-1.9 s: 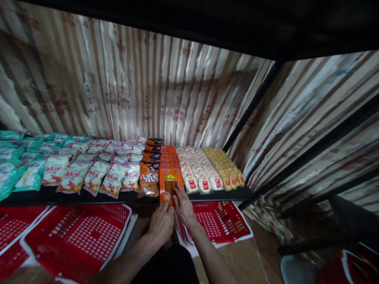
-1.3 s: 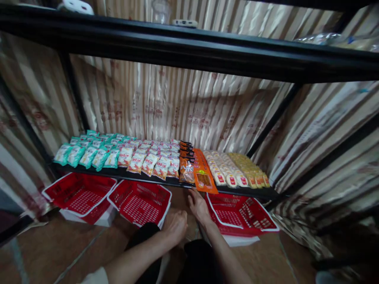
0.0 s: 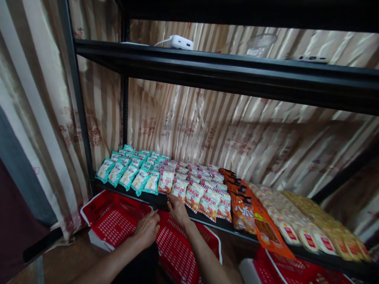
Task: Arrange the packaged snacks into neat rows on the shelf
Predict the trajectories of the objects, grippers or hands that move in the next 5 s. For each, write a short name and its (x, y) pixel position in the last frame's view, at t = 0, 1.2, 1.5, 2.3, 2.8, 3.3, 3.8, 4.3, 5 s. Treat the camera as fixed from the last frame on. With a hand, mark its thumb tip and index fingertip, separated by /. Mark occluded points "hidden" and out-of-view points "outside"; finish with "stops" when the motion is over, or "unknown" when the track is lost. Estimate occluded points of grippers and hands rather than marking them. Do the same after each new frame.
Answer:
left hand: (156, 226)/(159, 224) (149, 187)/(149, 189) (147, 197)/(147, 202) (101, 205)/(107, 200) (115, 184)/(119, 176) (120, 182)/(122, 174) (119, 186)/(119, 177) (79, 202)/(84, 196) (117, 251)/(124, 248)
right hand: (169, 202)/(165, 196) (157, 184)/(157, 176) (159, 180)/(159, 173) (121, 192)/(118, 187) (124, 172)/(122, 164) (135, 159)/(135, 155) (121, 166)/(121, 160) (87, 206)/(83, 200) (162, 233)/(149, 219)

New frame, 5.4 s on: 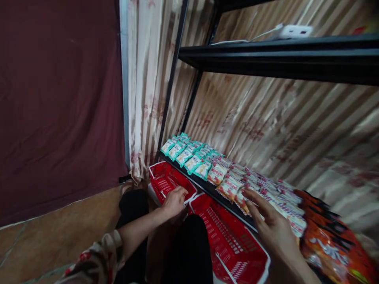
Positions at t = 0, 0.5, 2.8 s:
left hand: (182, 197)/(190, 197) (173, 194)/(181, 192) (244, 252)/(242, 243)
right hand: (250, 205)/(245, 194) (243, 191)/(238, 180) (252, 229)/(243, 212)

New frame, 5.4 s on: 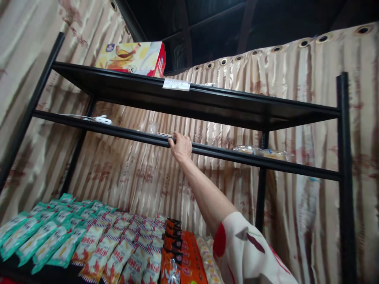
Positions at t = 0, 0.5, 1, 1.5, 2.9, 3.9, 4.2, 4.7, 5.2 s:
right hand: (171, 139)/(173, 134) (169, 136)/(171, 136) (170, 136)/(173, 137) (181, 142)/(178, 141) (177, 266)/(181, 256) (170, 275)/(176, 264) stops

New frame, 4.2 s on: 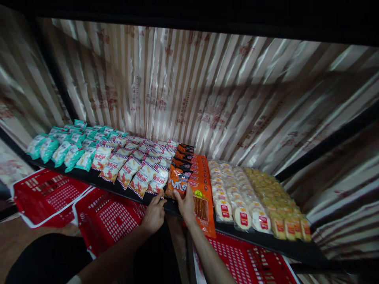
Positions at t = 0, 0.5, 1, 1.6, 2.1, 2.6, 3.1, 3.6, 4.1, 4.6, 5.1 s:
left hand: (159, 209)/(167, 201) (156, 202)/(163, 195) (157, 204)/(167, 195) (142, 191)/(145, 183) (146, 186)/(145, 179) (150, 189)/(148, 176) (161, 194)/(164, 181) (176, 200)/(179, 187) (201, 232)/(202, 213) (201, 229)/(199, 214) (201, 232)/(202, 216)

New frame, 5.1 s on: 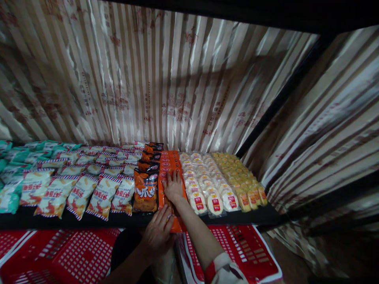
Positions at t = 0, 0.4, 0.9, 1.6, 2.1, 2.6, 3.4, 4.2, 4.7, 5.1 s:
left hand: (176, 236)/(175, 217) (176, 237)/(176, 218) (176, 239)/(178, 222) (176, 237)/(176, 219) (176, 238)/(177, 221) (171, 223)/(172, 207) (176, 199)/(168, 186) (174, 201)/(166, 188) (171, 198)/(166, 185) (170, 197)/(166, 185)
right hand: (164, 180)/(168, 172) (164, 185)/(168, 176) (168, 194)/(171, 184) (162, 183)/(163, 175) (164, 184)/(166, 175) (177, 189)/(175, 177) (191, 176)/(187, 169) (176, 185)/(170, 182) (184, 215)/(179, 200) (187, 226)/(181, 211)

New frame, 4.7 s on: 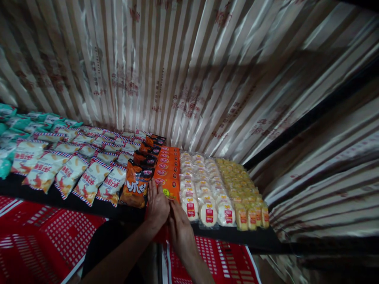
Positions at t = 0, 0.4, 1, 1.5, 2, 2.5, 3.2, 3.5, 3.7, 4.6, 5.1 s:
left hand: (162, 197)/(160, 182) (161, 195)/(160, 182) (162, 214)/(162, 198) (162, 211)/(163, 198) (162, 209)/(162, 196) (164, 211)/(163, 197) (163, 211)/(163, 196) (163, 211)/(163, 197) (166, 208)/(168, 196) (170, 209)/(171, 198) (170, 212)/(174, 199)
right hand: (172, 218)/(170, 201) (172, 231)/(170, 213) (169, 238)/(167, 220) (169, 221)/(168, 205) (169, 212)/(168, 198) (164, 200)/(164, 188) (163, 186)/(165, 177) (163, 180)/(166, 169) (165, 174)/(167, 163) (167, 171)/(165, 163) unknown

